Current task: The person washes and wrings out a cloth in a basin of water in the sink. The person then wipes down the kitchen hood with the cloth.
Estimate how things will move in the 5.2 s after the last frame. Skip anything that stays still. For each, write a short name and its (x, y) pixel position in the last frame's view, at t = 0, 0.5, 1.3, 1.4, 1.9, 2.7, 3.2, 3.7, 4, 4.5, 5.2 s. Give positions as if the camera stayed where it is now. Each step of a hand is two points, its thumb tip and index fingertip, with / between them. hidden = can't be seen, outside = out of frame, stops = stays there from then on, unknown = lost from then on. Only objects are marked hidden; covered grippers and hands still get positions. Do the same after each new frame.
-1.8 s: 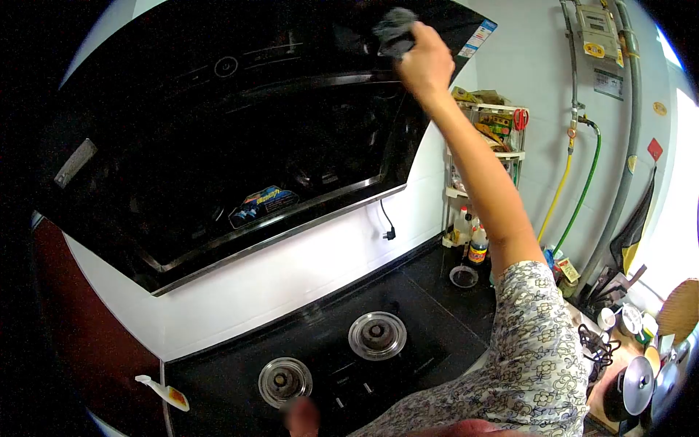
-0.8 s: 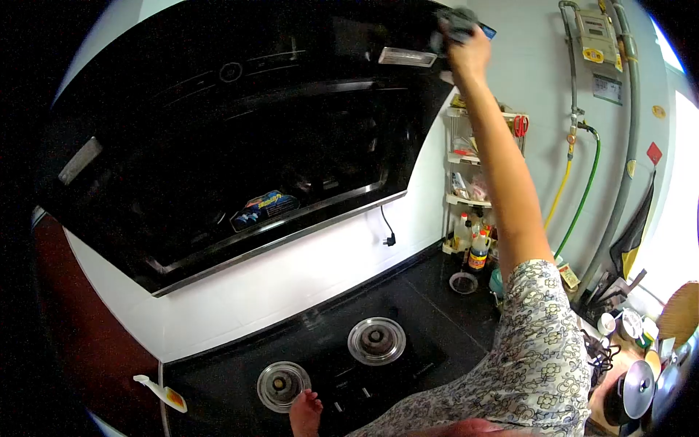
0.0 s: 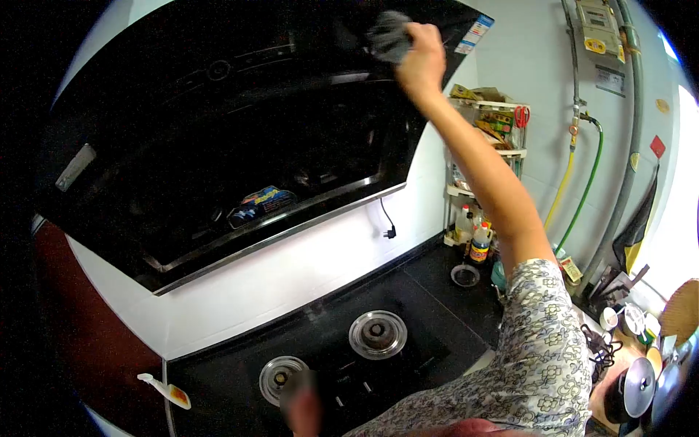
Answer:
dark gray cloth: (390, 36) (366, 48) (390, 14) (452, 29) (482, 8) (414, 105) (372, 76) (451, 70) (376, 116) (348, 109) (293, 100)
left hand: (301, 394)/(305, 392) (302, 392)/(307, 390) (296, 400)/(301, 397) (296, 403)/(301, 401) (302, 400)/(308, 398) (310, 403)/(315, 401) (305, 412)/(310, 411) (304, 421)/(308, 419) (301, 416)/(305, 412) (286, 434)/(291, 432) outside
right hand: (421, 43)/(422, 29) (388, 50)/(385, 38) (391, 16)/(409, 9) (445, 19)/(451, 27) outside/(471, 7) (411, 111)/(422, 99) (386, 88)/(387, 72) (435, 73)/(454, 76) (371, 119)/(385, 107) (238, 150)/(261, 122) (276, 110)/(298, 94)

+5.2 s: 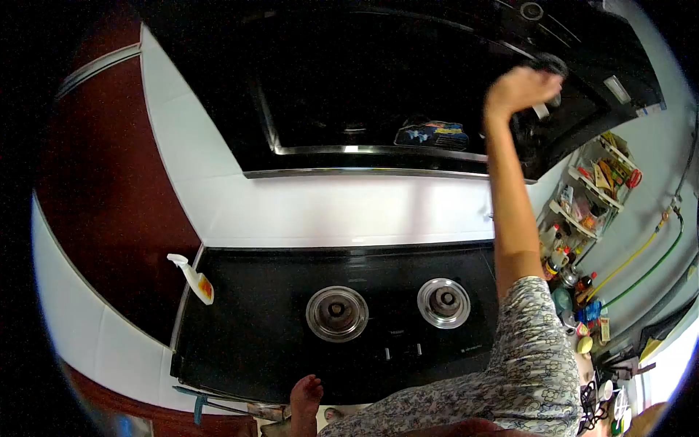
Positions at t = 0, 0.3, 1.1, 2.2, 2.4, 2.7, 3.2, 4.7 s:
dark gray cloth: (546, 74) (278, 71) (273, 79) (380, 51) (279, 122) (448, 125) (344, 118) (490, 130)
left hand: (303, 378)/(309, 376) (297, 384)/(303, 382) (283, 384)/(291, 381) (268, 394)/(274, 393) (277, 383)/(284, 382) (285, 377)/(291, 376) (294, 368)/(300, 368) (344, 351)/(349, 352)
right hand: (526, 70)/(552, 73) (303, 96)/(268, 86) (278, 109)/(257, 95) (342, 70)/(334, 46) (295, 136)/(272, 126) (436, 140)/(432, 125) (360, 132)/(344, 120) (472, 133)/(482, 129)

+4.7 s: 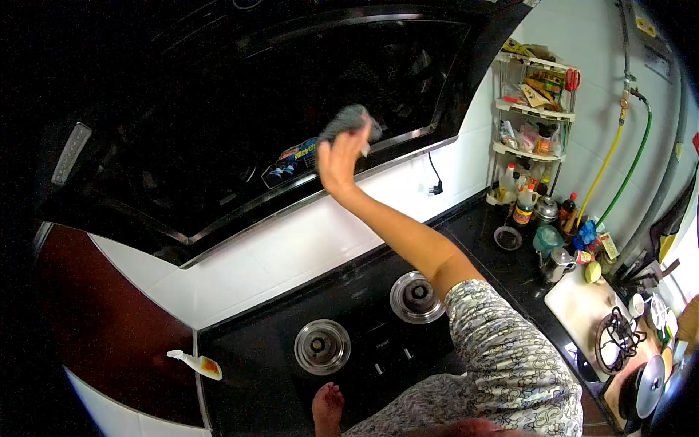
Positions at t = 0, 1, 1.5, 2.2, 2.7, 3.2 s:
dark gray cloth: (349, 123) (470, 115) (419, 139) (398, 144) (399, 231) (446, 260)
left hand: (324, 386)/(329, 384) (370, 371)/(376, 369) (374, 385)/(378, 382) (365, 386)/(370, 383) (352, 399)/(357, 396) (369, 376)/(373, 374)
right hand: (331, 138)/(341, 127) (469, 110)/(473, 104) (434, 133)/(425, 123) (403, 154)/(404, 142) (400, 220)/(392, 220) (463, 248)/(447, 254)

